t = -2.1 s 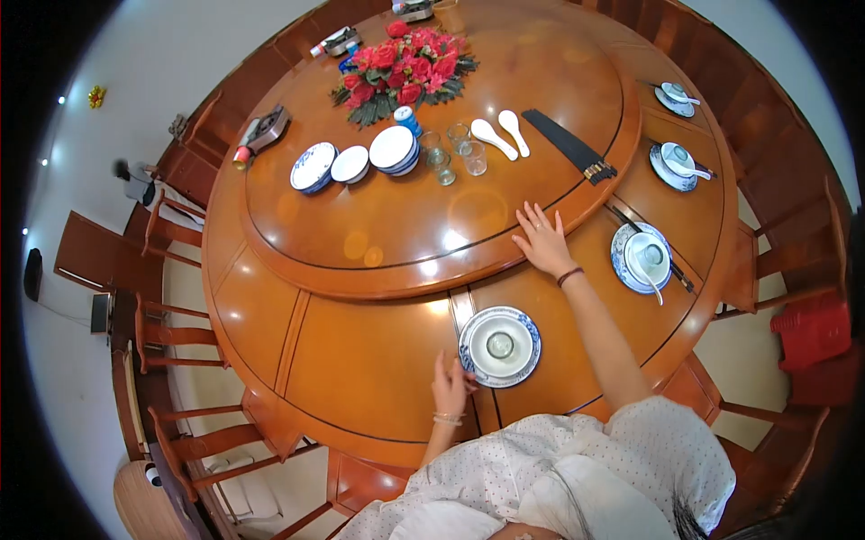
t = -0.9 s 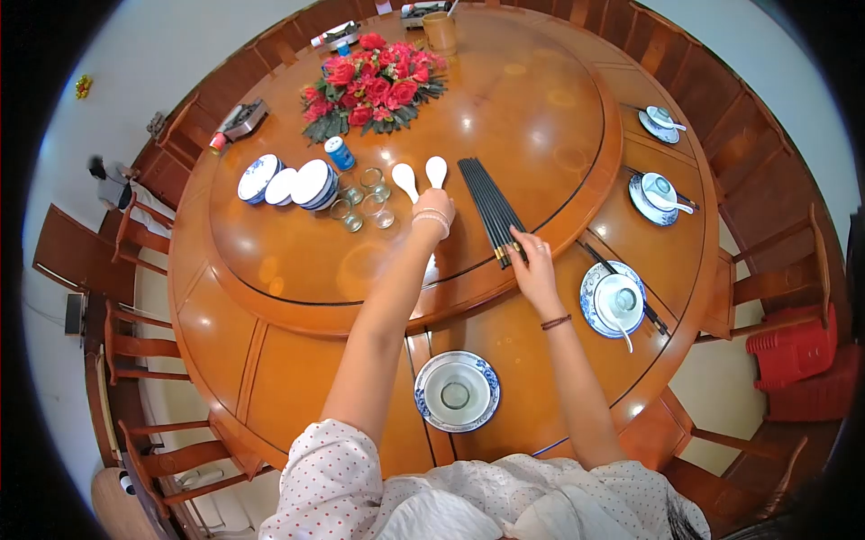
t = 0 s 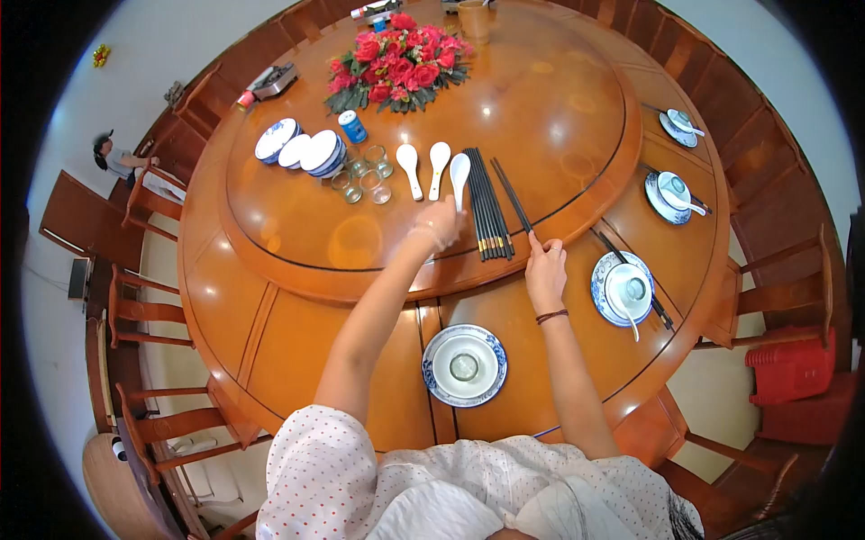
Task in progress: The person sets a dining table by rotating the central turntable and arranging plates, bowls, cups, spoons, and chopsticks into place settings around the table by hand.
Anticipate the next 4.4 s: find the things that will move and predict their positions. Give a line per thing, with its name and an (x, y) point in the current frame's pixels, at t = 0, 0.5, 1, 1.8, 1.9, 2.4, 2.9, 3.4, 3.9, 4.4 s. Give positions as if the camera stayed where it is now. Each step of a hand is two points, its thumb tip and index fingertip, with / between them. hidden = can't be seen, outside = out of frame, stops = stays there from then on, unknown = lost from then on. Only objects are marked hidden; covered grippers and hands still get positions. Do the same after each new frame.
round wooden turntable: (430, 142) (430, 142) (430, 142) (430, 142) (430, 142) (430, 142) (430, 142) (430, 142) (430, 142) (365, 155)
white ceramic spoon: (459, 178) (418, 407) (442, 395) (446, 390) (446, 388) (444, 383) stops
pair of black chopsticks: (515, 202) (545, 270) (507, 364) (502, 363) (496, 362) (496, 363) (496, 361) (497, 368) stops
left hand: (462, 215)/(448, 214) (430, 423)/(425, 429) (452, 411)/(443, 415) (455, 407)/(444, 411) (456, 406)/(445, 408) (454, 406)/(444, 406) (456, 415)/(445, 410) (401, 425)/(402, 425) (320, 358)/(324, 371) (218, 275)/(220, 270)
right hand: (533, 252)/(533, 235) (547, 330)/(552, 309) (515, 412)/(519, 390) (510, 412)/(518, 390) (507, 412)/(515, 389) (501, 410)/(509, 389) (499, 409)/(513, 386) (544, 404)/(569, 382) (327, 324)/(343, 297) (309, 253)/(325, 236)

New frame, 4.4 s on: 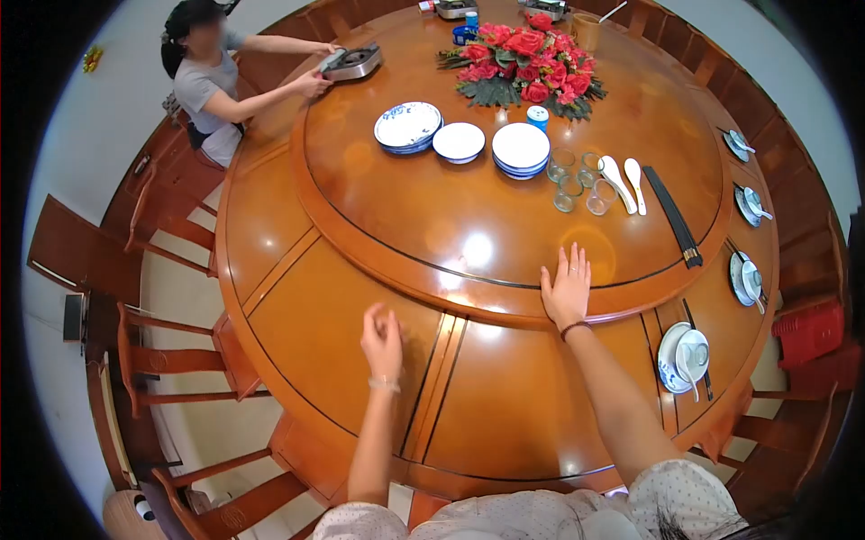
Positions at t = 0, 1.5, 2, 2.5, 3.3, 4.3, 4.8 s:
round wooden turntable: (511, 159) (538, 191) (581, 223) (581, 223) (554, 171) (549, 185) (549, 185)
blue and white floral plate: (407, 124) (387, 185) (519, 400) (540, 393) stops
white bowl with blue rim: (458, 142) (458, 142) (458, 142) (458, 142) (458, 142) (485, 244) (542, 405)
left hand: (392, 312)/(388, 304) (371, 213)/(369, 205) (490, 424)/(477, 403) (513, 412)/(506, 393) (484, 335)/(485, 322) (472, 258)/(475, 256) (519, 413)/(519, 406)
right hand: (547, 270)/(566, 248) (589, 273)/(595, 255) (567, 403)/(562, 396) (568, 408)/(579, 400) (581, 295)/(599, 270) (538, 313)/(543, 286) (572, 406)/(573, 398)

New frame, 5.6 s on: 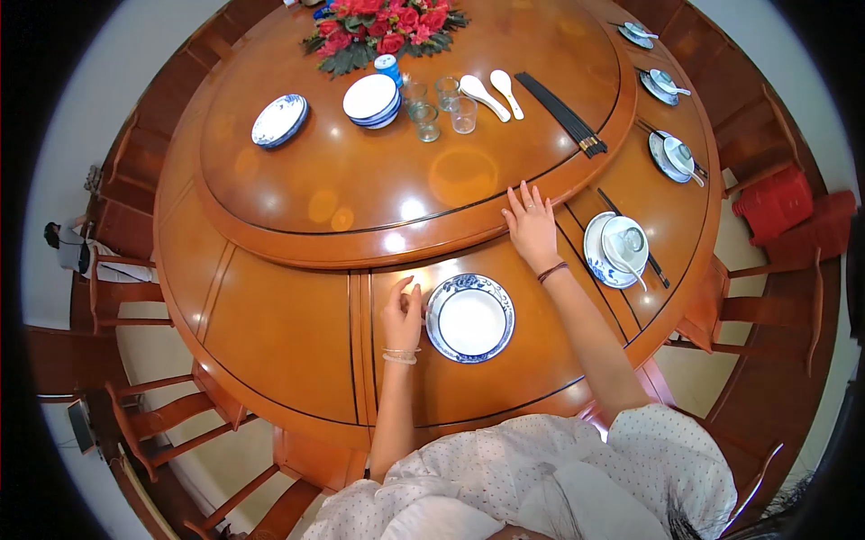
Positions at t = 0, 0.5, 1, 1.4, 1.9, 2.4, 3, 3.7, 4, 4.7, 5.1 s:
small greenish glass cup: (427, 126) (408, 127) (421, 241) (480, 321) stops
white ceramic spoon: (482, 96) (482, 96) (482, 96) (482, 96) (482, 96) (482, 96) (422, 113) (450, 355) (454, 351) (459, 332) (459, 322)
left hand: (418, 287)/(414, 278) (424, 141)/(388, 129) (409, 233)/(419, 229) (461, 327)/(494, 325) (456, 335)/(476, 360) (445, 155)/(427, 165) (426, 142)/(414, 147) (460, 385)/(453, 385) (464, 378)/(455, 382) (467, 366)/(448, 358) (483, 348)/(476, 342)
right hand: (504, 211)/(510, 188) (477, 223)/(487, 198) (448, 270)/(451, 229) (483, 336)/(481, 305) (486, 309)/(485, 269) (467, 240)/(484, 203) (451, 245)/(463, 211) (453, 359)/(453, 377) (461, 360)/(460, 375) (504, 200)/(513, 194) (515, 213)/(527, 212)

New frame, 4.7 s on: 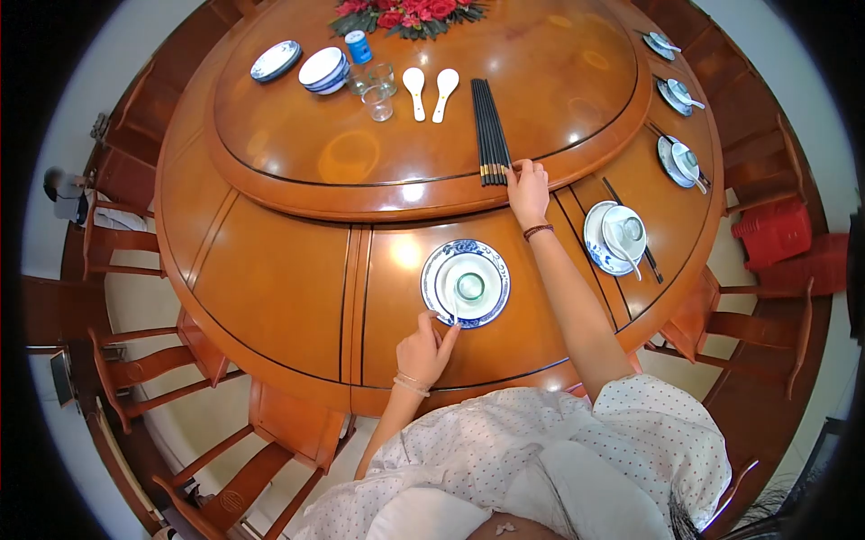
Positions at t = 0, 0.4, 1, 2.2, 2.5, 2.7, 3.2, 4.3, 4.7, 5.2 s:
round wooden turntable: (430, 81) (430, 81) (430, 81) (430, 81) (430, 81) (430, 81) (349, 79) (314, 84) (324, 83) (360, 88)
pair of black chopsticks: (500, 132) (507, 139) (531, 233) (498, 294) (498, 295) (498, 295) hidden hidden hidden hidden
blue and white floral plate: (276, 59) (276, 59) (276, 59) (276, 59) (276, 59) (276, 59) (276, 59) (282, 69) (282, 76) (249, 181)
left hand: (456, 328)/(437, 318) (474, 307)/(468, 301) (514, 342)/(511, 328) (493, 337)/(506, 343) (471, 355)/(479, 359) (433, 355)/(441, 365) (250, 279)/(257, 297) (264, 80)/(264, 87) (265, 90)/(268, 93) (227, 201)/(232, 193)
right hand: (510, 171)/(519, 167) (519, 186)/(531, 186) (536, 294)/(527, 297) (507, 338)/(501, 344) (540, 305)/(537, 303) (496, 228)/(495, 216) (243, 176)/(257, 151) (266, 190)/(273, 162) (293, 188)/(293, 164) (354, 196)/(354, 174)

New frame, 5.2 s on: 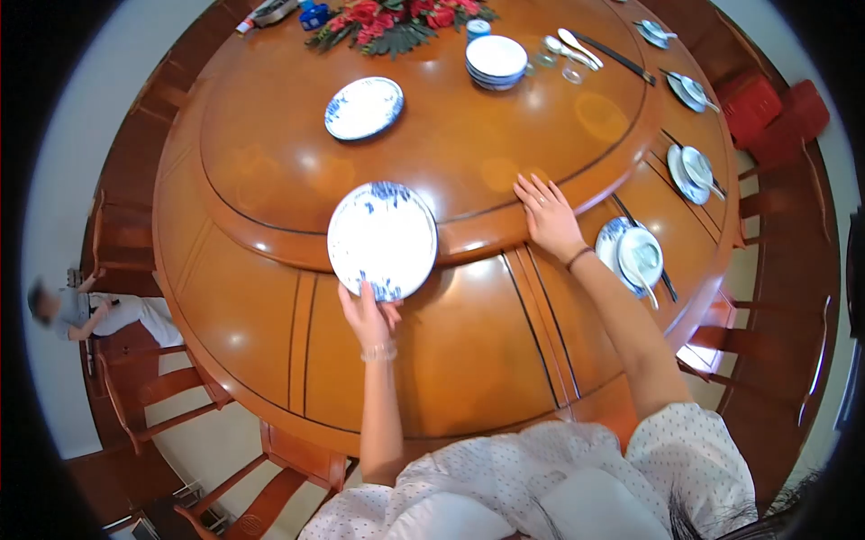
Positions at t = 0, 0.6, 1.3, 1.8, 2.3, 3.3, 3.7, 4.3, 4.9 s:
round wooden turntable: (422, 108) (422, 108) (422, 108) (437, 92) (445, 92) (422, 98) stops
blue and white floral plate: (383, 240) (465, 335) (460, 322) stops
white bowl with blue rim: (496, 55) (496, 55) (496, 55) (496, 55) (492, 56) (467, 76) (445, 302) (458, 324) (460, 327)
left hand: (364, 279)/(354, 267) (444, 364)/(432, 351) (429, 350)/(398, 345) (467, 217)/(464, 209) (493, 56)/(480, 69) (457, 93)/(438, 74) (432, 328)/(405, 307) (446, 345)/(423, 328) (423, 336)/(405, 320)
right hand: (529, 211)/(520, 188) (502, 331)/(508, 304) (543, 225)/(550, 198) (532, 208)/(541, 183) (503, 228)/(502, 207) (449, 257)/(452, 226) (491, 302)/(483, 269) (489, 323)/(486, 300) (544, 199)/(559, 173)

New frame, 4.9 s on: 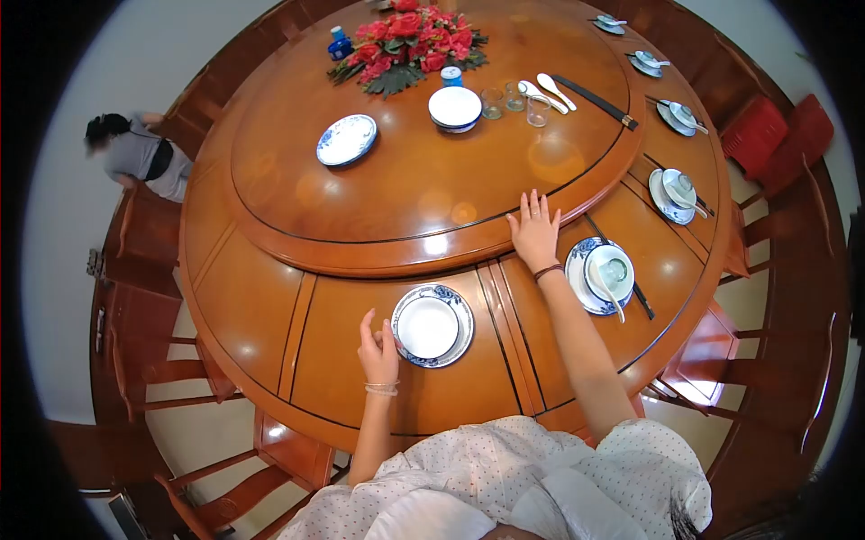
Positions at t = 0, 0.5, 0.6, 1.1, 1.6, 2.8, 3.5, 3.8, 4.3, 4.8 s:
small clear glass cup: (538, 111) (538, 111) (538, 111) (538, 111) (458, 163) (426, 327) stops
white ceramic spoon: (541, 96) (541, 96) (541, 96) (541, 96) (541, 96) (541, 96) (445, 133) (444, 146) (386, 333) (396, 342)
pair of black chopsticks: hidden hidden hidden hidden hidden hidden hidden (513, 163) (501, 171) (500, 176)
left hand: (388, 324)/(376, 311) (437, 274)/(427, 260) (446, 261)/(434, 245) (491, 158)/(453, 141) (468, 164)/(448, 160) (400, 232)/(403, 247) (450, 152)/(434, 157) (430, 185)/(420, 190) (393, 371)/(385, 371) (411, 364)/(398, 367)
right hand: (511, 217)/(526, 194) (474, 233)/(498, 206) (463, 242)/(486, 211) (471, 299)/(470, 278) (491, 276)/(503, 242) (448, 289)/(451, 253) (470, 241)/(481, 217) (518, 202)/(522, 198) (516, 209)/(525, 207) (521, 219)/(529, 212)

